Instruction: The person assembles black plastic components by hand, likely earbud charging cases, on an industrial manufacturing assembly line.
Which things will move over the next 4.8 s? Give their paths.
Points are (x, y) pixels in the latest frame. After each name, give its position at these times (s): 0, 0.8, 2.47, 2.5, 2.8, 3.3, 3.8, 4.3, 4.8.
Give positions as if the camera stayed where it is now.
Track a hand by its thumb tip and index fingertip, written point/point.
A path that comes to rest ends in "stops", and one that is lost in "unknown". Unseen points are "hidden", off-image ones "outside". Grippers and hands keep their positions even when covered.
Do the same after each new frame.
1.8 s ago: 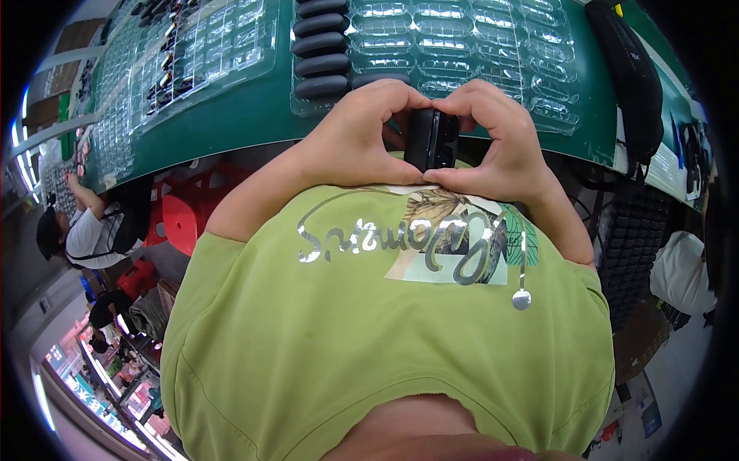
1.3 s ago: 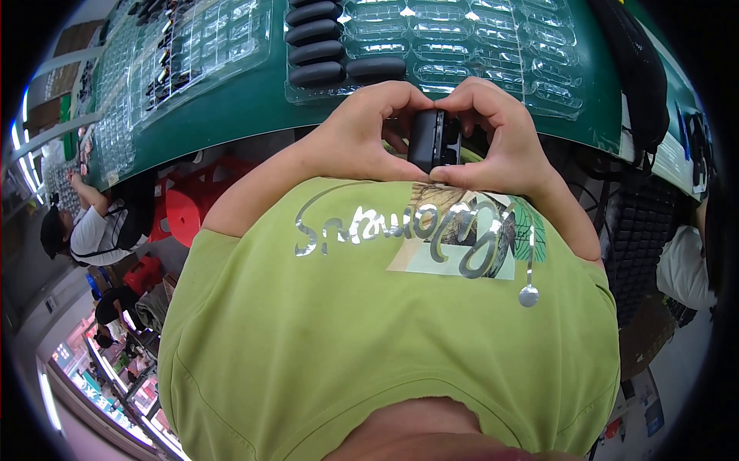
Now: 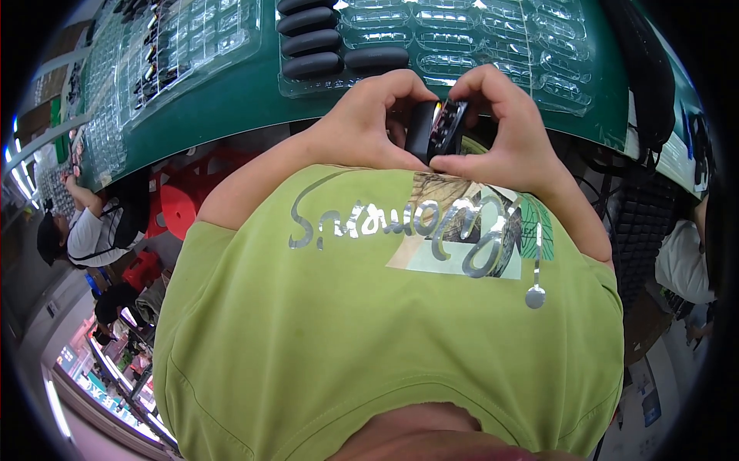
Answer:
black earbud charging case: (430, 130) (432, 120) (436, 78) (435, 69) outside hidden hidden hidden outside
left hand: (427, 176)/(430, 110) (428, 159)/(429, 92) (433, 91)/(428, 46) (427, 69)/(424, 36) outside unknown
right hand: (442, 156)/(457, 97) (444, 151)/(447, 86) (445, 119)/(437, 50) (447, 110)/(438, 41) (435, 21)/outside unknown

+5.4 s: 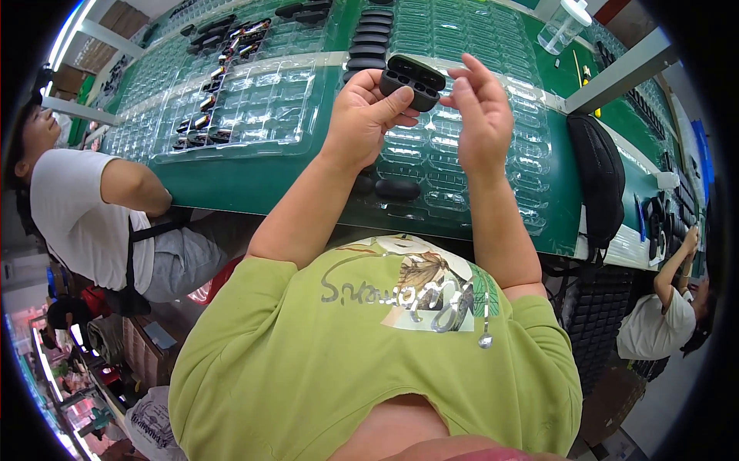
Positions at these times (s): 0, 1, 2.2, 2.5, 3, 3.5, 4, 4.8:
black earbud charging case: (412, 83) (412, 146) (395, 173) stops
black earbud charging case: hidden hidden hidden hidden (385, 58) (351, 77) (305, 65) (358, 83)
black case insert with battery: hidden hidden hidden hidden hidden hidden (263, 33) (384, 95)
left hand: (406, 90)/(399, 79) (413, 154)/(407, 137) (338, 68)/(333, 64) (311, 23)/(305, 10) (386, 71)/(369, 73) (350, 103)/(341, 75) (335, 85)/(284, 49) (339, 99)/(370, 72)
right hand: (456, 81)/(463, 57) (435, 137)/(424, 134) (416, 174)/(411, 162) (424, 171)/(424, 157) (419, 93)/(416, 85) (343, 33)/(344, 42) (263, 40)/(272, 29) (395, 118)/(397, 74)

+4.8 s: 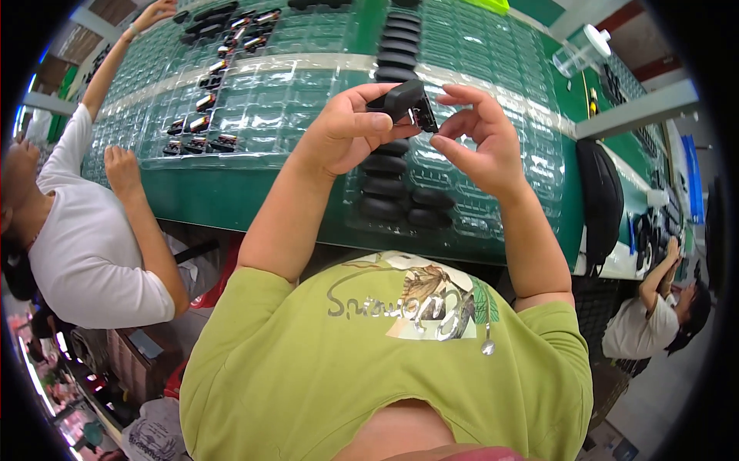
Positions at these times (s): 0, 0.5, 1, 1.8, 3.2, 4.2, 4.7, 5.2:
black earbud charging case: (403, 101) (444, 128) (439, 143) (449, 154) (452, 166) (452, 166) (454, 172) (454, 165)
black case insert with battery: (425, 115) (487, 124) (452, 143) (460, 154) (461, 166) (458, 166) hidden hidden
left hand: (387, 120)/(411, 87) (442, 171)/(449, 107) (438, 177)/(440, 115) (441, 188)/(445, 125) (441, 198)/(449, 137) stops
right hand: (434, 142)/(441, 94) (475, 151)/(489, 100) (452, 170)/(459, 115) (455, 189)/(463, 122) (454, 198)/(465, 137) (454, 200)/(469, 137) (455, 202)/(465, 144) (452, 201)/(461, 138)

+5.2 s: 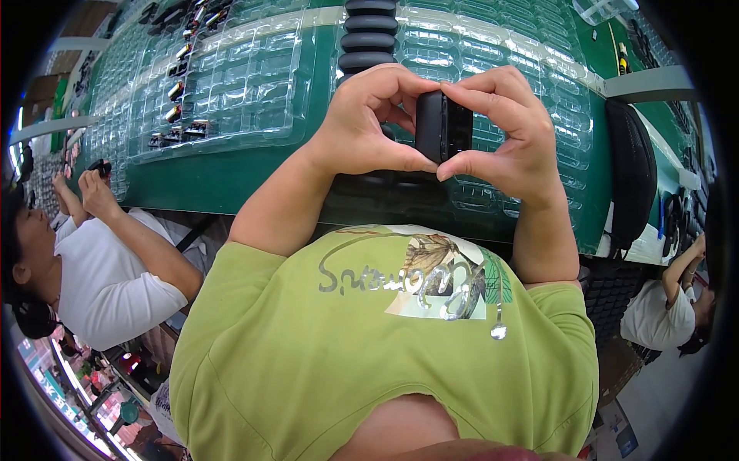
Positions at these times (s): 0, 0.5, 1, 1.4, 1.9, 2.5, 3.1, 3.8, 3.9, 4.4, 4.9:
black earbud charging case: (442, 127) (441, 109) (459, 80) (641, 92) (621, 48) (468, 77) (434, 97) (427, 142) stops
left hand: (425, 168)/(435, 90) (437, 145)/(435, 73) (464, 55)/(433, 45) outside/(547, 25) unknown
right hand: (441, 171)/(446, 92) (442, 153)/(437, 84) (449, 109)/(474, 67) (654, 57)/(590, 47) unknown

